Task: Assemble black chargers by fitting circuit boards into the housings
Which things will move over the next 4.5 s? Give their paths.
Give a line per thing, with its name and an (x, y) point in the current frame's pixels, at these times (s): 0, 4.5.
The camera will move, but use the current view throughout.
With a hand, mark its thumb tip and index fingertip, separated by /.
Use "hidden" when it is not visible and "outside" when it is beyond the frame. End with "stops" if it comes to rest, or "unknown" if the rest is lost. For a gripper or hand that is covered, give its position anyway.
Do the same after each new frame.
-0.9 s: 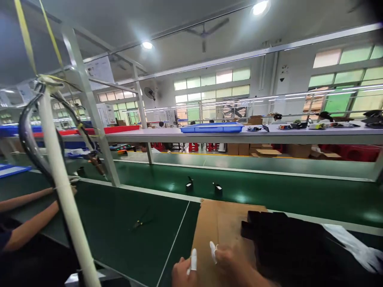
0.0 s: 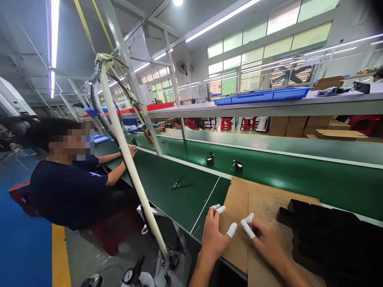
right hand: (246, 228)/(250, 237) outside

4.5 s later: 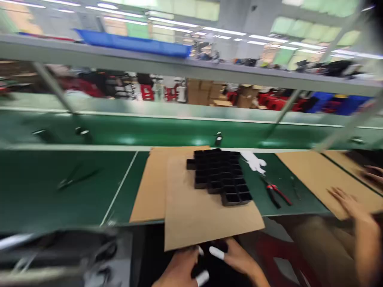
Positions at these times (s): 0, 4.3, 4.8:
right hand: (232, 232)/(228, 222) outside (230, 219)/(243, 232)

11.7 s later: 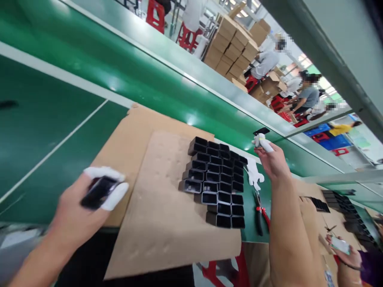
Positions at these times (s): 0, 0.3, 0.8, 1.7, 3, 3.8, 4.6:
green circuit board with white pad and plug cap: (260, 140) (207, 276) hidden hidden hidden hidden hidden
right hand: (261, 142)/(257, 142) outside/(208, 234) unknown

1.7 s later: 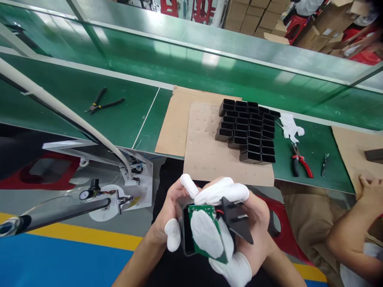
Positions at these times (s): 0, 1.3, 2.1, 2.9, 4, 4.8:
black charger housing: (188, 227) hidden (202, 201) (205, 205) (201, 208) (206, 190)
green circuit board with white pad and plug cap: hidden (198, 210) (213, 198) (221, 206) (204, 199) (206, 168)

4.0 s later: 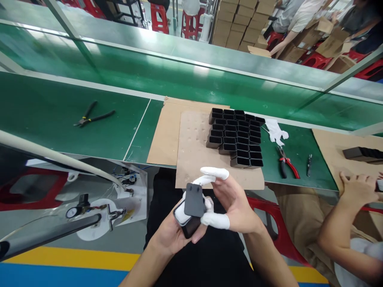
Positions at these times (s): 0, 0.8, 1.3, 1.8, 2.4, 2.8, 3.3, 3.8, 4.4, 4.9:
black charger housing: (187, 218) (191, 200) (197, 198) (194, 196) (193, 196) (162, 143) (155, 142) (156, 145) (157, 146) (159, 147)
green circuit board with white pad and plug cap: (190, 209) (191, 179) (193, 180) (191, 178) (195, 190) (162, 140) (156, 139) (155, 142) (157, 142) (159, 142)
left hand: (191, 200)/(209, 204) (189, 213)/(180, 183) (198, 211)/(189, 191) (195, 207)/(186, 190) (189, 207)/(185, 190) (160, 150)/(156, 143) (156, 147)/(152, 143) (157, 151)/(153, 147) (158, 148)/(152, 142) (164, 154)/(153, 144)
right hand: (201, 227)/(205, 173) (212, 196)/(209, 174) (206, 194)/(208, 172) (205, 188)/(205, 172) (217, 214)/(217, 177) (210, 167)/(209, 160) (201, 163)/(199, 161) stops

